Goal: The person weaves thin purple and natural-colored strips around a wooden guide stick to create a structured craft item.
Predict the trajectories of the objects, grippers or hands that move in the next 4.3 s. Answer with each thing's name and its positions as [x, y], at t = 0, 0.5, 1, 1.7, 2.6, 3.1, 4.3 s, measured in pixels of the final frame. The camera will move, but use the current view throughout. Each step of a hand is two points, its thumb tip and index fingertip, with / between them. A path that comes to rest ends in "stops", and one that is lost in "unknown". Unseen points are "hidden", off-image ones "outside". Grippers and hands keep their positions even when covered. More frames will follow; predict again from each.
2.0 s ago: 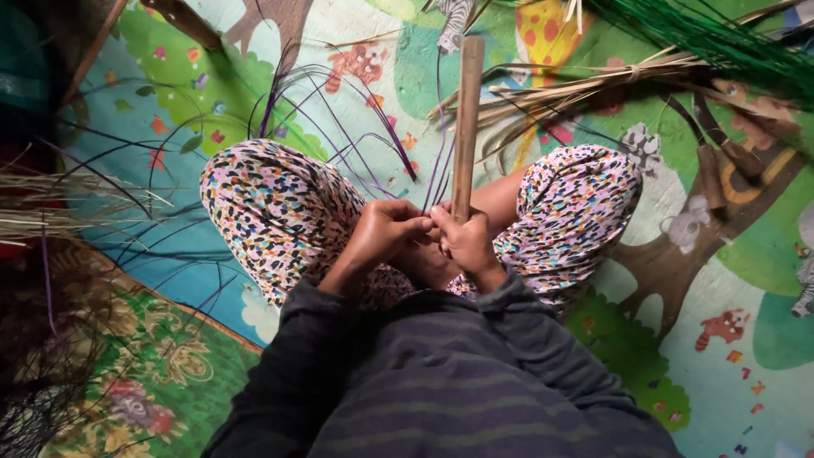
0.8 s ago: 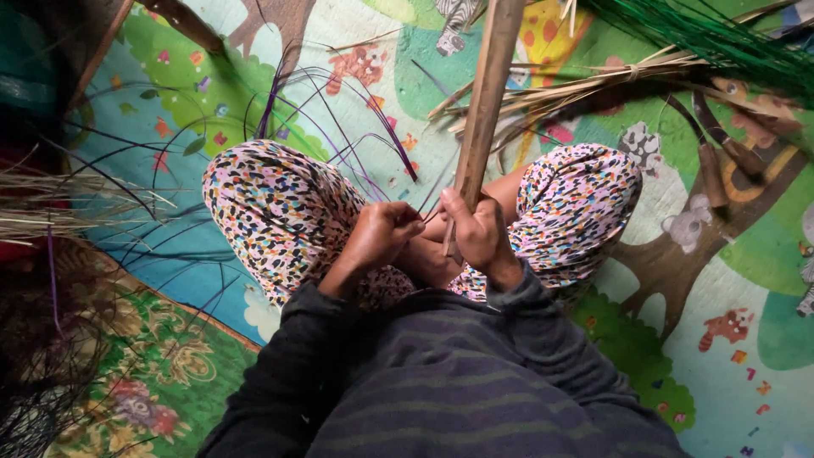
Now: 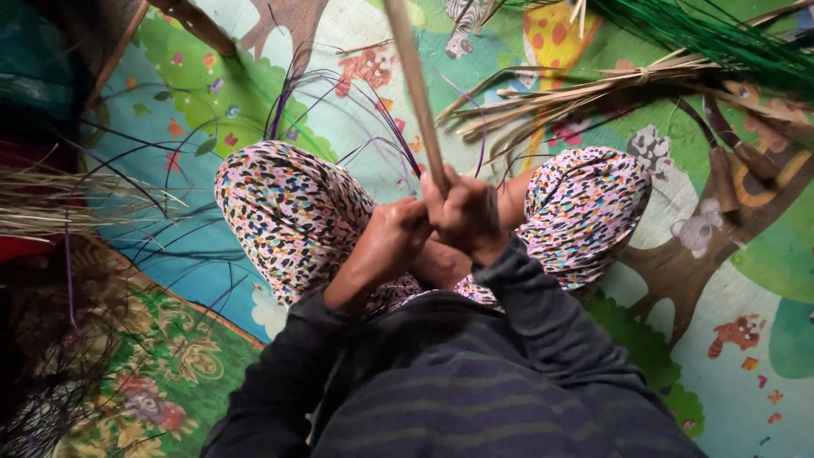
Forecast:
flat wooden stick: [417, 95] [509, 64] [571, 62] [747, 80] [671, 372] [739, 200] hidden
bunch of thin purple strips: [439, 204] [449, 199] [407, 170] [363, 139] [518, 231] [546, 230] hidden
left hand: [429, 230]/[428, 232] [413, 238]/[424, 248] [287, 199]/[304, 216] [13, 180]/[22, 167] [504, 227]/[506, 248] [514, 270]/[522, 281] unknown
right hand: [421, 176]/[437, 192] [478, 117]/[486, 143] [532, 100]/[533, 134] [689, 109]/[672, 136] [538, 293]/[513, 249] [629, 163]/[584, 181] outside

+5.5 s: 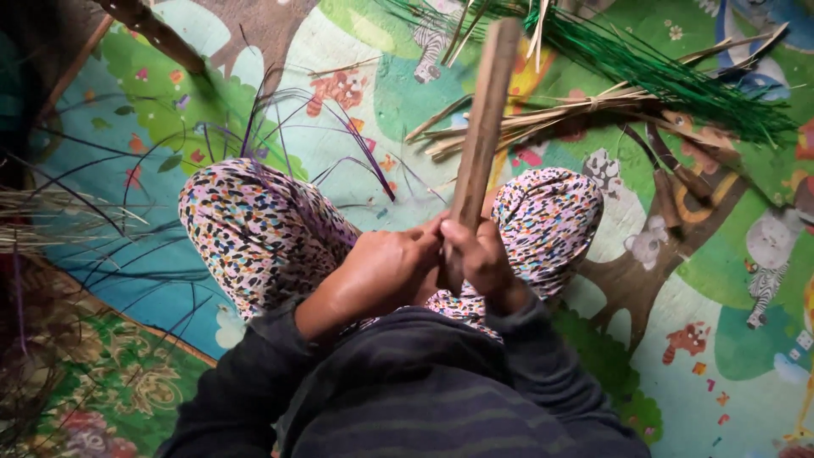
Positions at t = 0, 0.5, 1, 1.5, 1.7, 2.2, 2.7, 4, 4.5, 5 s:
flat wooden stick: [482, 146] [540, 110] [685, 114] [737, 185] [738, 211] [636, 129] [539, 151] hidden [572, 124] [483, 119]
bunch of thin purple strips: [432, 210] [454, 230] [430, 237] [376, 147] [369, 143] [355, 136] hidden hidden hidden hidden
bunch of thin purple strips: [365, 150] [365, 150] [365, 150] [365, 150] [365, 150] [365, 150] [363, 144] [445, 136] [460, 162] [503, 179]
left hand: [436, 265]/[435, 243] [463, 273]/[446, 274] [283, 324]/[293, 342] unknown
right hand: [448, 223]/[436, 228] [469, 182]/[456, 185] [590, 145]/[568, 147] [689, 185]/[668, 182] [707, 199]/[689, 197] [547, 177]/[542, 175] [488, 196]/[477, 213] [808, 254]/[774, 256] [538, 170]/[496, 177] [451, 173]/[425, 167]

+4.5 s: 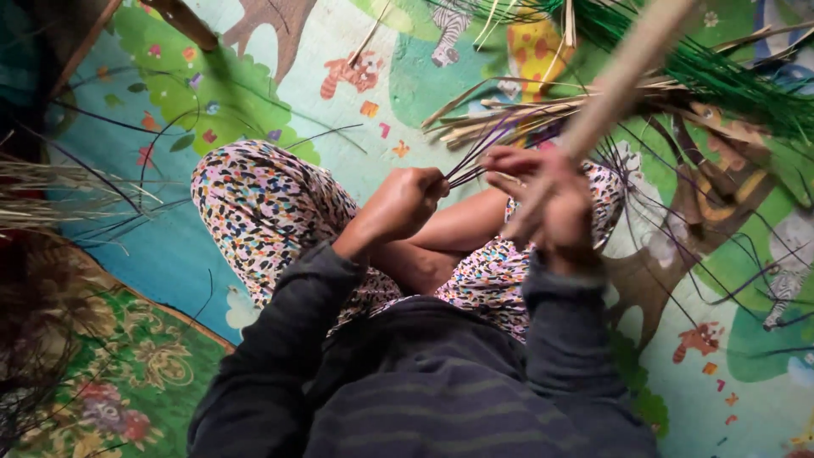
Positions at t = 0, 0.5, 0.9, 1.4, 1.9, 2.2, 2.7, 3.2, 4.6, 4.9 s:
flat wooden stick: [600, 112] [506, 103] [427, 91] [513, 84] [635, 68] [719, 65] [510, 95] [518, 83] [504, 102] [457, 108]
bunch of thin purple strips: [490, 142] [532, 164] [506, 142] [532, 142] [496, 187] [459, 172] [540, 137] [556, 134] [442, 193] [433, 211]
left hand: [440, 188]/[441, 197] [439, 208]/[436, 214] [433, 214]/[430, 210] [442, 220]/[432, 228] [421, 236]/[419, 258] [393, 212]/[386, 228] [444, 194]/[433, 202] [458, 201]/[441, 212] [411, 214]/[410, 222] [407, 226]/[407, 224]
right hand: [560, 159]/[516, 165] [469, 159]/[441, 152] [430, 180]/[436, 189] [468, 158]/[465, 166] [563, 111]/[563, 121] [657, 88]/[655, 82] [476, 156]/[465, 171] [474, 153]/[484, 151] [483, 140]/[476, 166] [447, 158]/[430, 173]

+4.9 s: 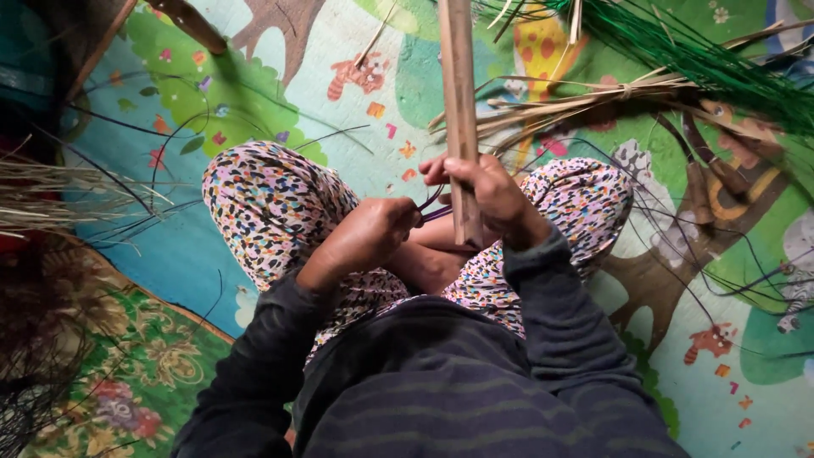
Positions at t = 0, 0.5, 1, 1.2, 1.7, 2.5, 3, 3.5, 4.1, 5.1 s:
flat wooden stick: [460, 108] [439, 114] [401, 104] [401, 117] [519, 80] [666, 79] [668, 80] [636, 75] [512, 78] [577, 79]
bunch of thin purple strips: [435, 210] [427, 218] [492, 143] [493, 140] [534, 137] [507, 248] [397, 243] [401, 135] [381, 174] [447, 202]
left hand: [412, 226]/[412, 224] [414, 233]/[412, 227] [423, 220]/[416, 217] [425, 224]/[421, 218] [455, 217]/[438, 232] [431, 381]/[392, 383] [58, 408]/[195, 382] outside [451, 203]/[454, 199] [396, 234]/[395, 270]
right hand: [451, 157]/[435, 173] [424, 180]/[405, 184] [415, 187]/[434, 200] [421, 186]/[444, 201] [466, 145]/[470, 170] [594, 120]/[581, 133] [601, 120]/[592, 134] [578, 127]/[568, 155] [477, 142]/[482, 169] [534, 120]/[534, 151]

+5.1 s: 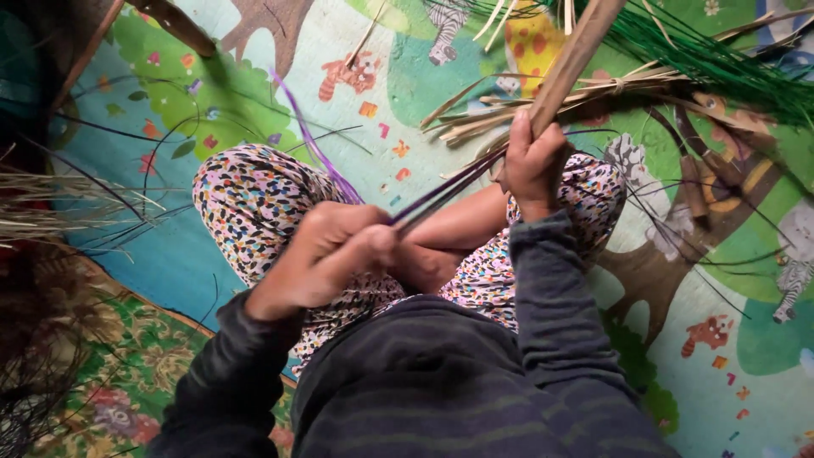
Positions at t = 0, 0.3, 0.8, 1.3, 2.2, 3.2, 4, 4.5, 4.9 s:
flat wooden stick: [566, 70] [604, 62] [654, 59] [552, 68] [550, 75] [658, 69] [469, 81] [498, 83] [546, 75]
bunch of thin purple strips: [439, 197] [387, 169] [347, 157] [365, 156] [393, 145] [388, 193] [379, 163] [379, 167] [387, 186]
left hand: [386, 230]/[387, 267] [221, 205]/[233, 222] [119, 57]/[133, 56] [486, 156]/[503, 127] [454, 203]/[447, 210] [283, 234]/[285, 237] [452, 196]/[442, 200] [452, 209]/[441, 217] [439, 245]/[429, 253]
right hand: [524, 112]/[525, 144] [556, 104]/[558, 133] [598, 98]/[595, 125] [500, 122]/[505, 158] [492, 132]/[497, 166] [600, 105]/[596, 140] [455, 159]/[470, 172] [467, 148]/[483, 159] [509, 120]/[520, 144]

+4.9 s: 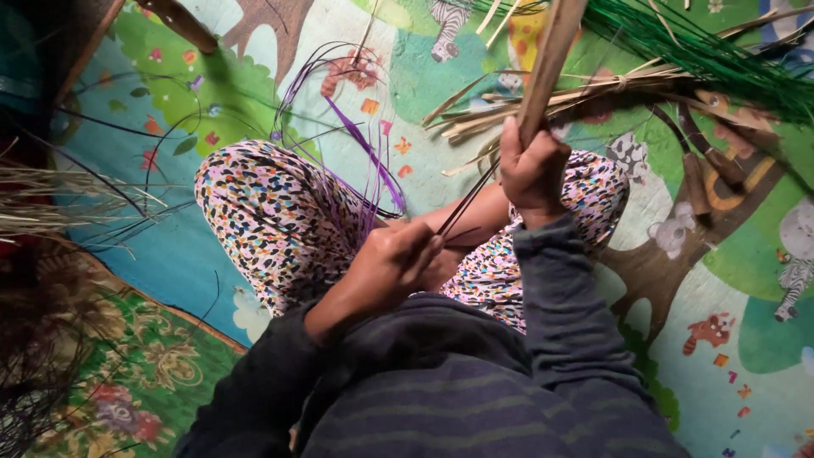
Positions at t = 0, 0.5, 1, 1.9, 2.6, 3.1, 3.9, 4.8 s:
flat wooden stick: [544, 74] [606, 64] [692, 83] [693, 95] [530, 135] [488, 192] [486, 146] [430, 242]
bunch of thin purple strips: [385, 184] [394, 211] [383, 187] [376, 177] [377, 158] [396, 159] [385, 143] [336, 131]
left hand: [438, 243]/[428, 251] [380, 275]/[384, 294] [357, 209]/[368, 229] [279, 203]/[262, 202] [412, 217]/[401, 217] [301, 118]/[315, 124] [429, 171]/[451, 184] [332, 118]/[369, 132]
right hand: [508, 118]/[518, 142] [562, 96]/[562, 133] [629, 103]/[603, 124] [609, 112]/[575, 145] [486, 187]/[483, 192] [471, 241]/[478, 244] [463, 219]/[441, 236] [471, 216]/[511, 181]

